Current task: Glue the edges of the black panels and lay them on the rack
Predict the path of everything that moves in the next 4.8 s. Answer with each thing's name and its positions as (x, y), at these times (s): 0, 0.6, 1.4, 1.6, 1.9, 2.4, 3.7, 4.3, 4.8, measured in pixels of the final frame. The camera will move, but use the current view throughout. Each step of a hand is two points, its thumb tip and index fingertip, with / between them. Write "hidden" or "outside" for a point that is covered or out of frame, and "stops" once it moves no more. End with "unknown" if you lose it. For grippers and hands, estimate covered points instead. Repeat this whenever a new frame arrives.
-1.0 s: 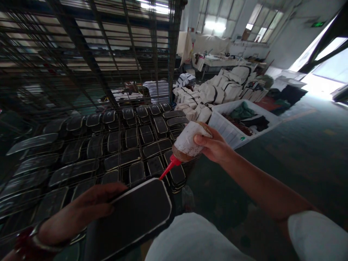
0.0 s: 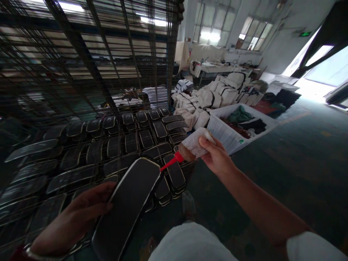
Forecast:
glue bottle with red nozzle: (194, 146) (187, 159) (176, 188) (175, 188) (179, 178) (180, 179) (162, 182) (168, 188) (188, 147)
black rounded panel: (126, 207) (129, 213) (125, 206) (121, 201) (116, 193) (118, 186) hidden (136, 203) (130, 225)
left hand: (116, 202)/(122, 187) (125, 205)/(127, 189) (120, 196)/(120, 185) (113, 198)/(111, 187) (102, 198)/(100, 189) (110, 197)/(102, 188) unknown
right hand: (199, 139)/(198, 138) (190, 153)/(192, 150) (179, 187)/(180, 170) (181, 189)/(179, 168) (184, 177)/(185, 161) (185, 181)/(187, 162) (169, 168)/(161, 170) (171, 173)/(164, 176) (194, 142)/(189, 129)

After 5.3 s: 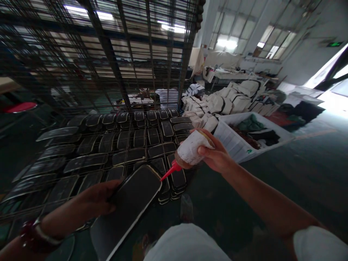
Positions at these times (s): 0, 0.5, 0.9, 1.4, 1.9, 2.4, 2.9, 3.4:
glue bottle with red nozzle: (191, 150) (193, 148) (189, 155) (180, 168) (172, 181) (162, 181) (155, 155) (152, 160)
black rounded panel: (128, 209) (129, 202) (130, 202) (129, 197) (127, 188) (123, 178) (131, 188) (118, 189)
left hand: (115, 212)/(123, 180) (127, 197)/(134, 185) (130, 193)/(135, 180) (131, 187)/(132, 175) (128, 179)/(131, 167) (118, 175)/(117, 167) (124, 187)/(132, 170) (112, 186)/(125, 168)
right hand: (197, 148)/(193, 134) (198, 144)/(199, 138) (193, 151)/(195, 145) (184, 169)/(187, 154) (178, 185)/(178, 161) (169, 169)/(168, 167) (154, 153)/(161, 146) (149, 166)/(160, 146)

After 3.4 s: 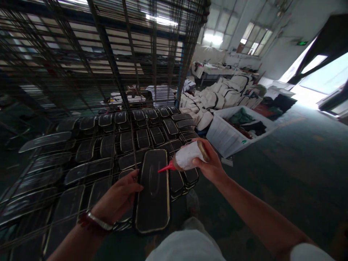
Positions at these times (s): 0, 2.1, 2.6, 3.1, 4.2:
glue bottle with red nozzle: (189, 156) (242, 129) (241, 129) (239, 129) (230, 129)
black rounded panel: (153, 190) hidden (190, 129) stops
right hand: (191, 162)/(192, 142) (243, 126)/(239, 128) (242, 126)/(239, 128) (241, 125)/(237, 128) (231, 125)/(228, 128)

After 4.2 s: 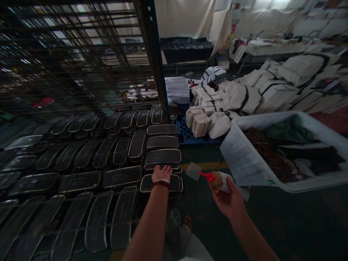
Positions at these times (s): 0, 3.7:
glue bottle with red nozzle: (221, 181) outside
left hand: (158, 161)/(160, 162) outside
right hand: (223, 177)/(221, 175) outside

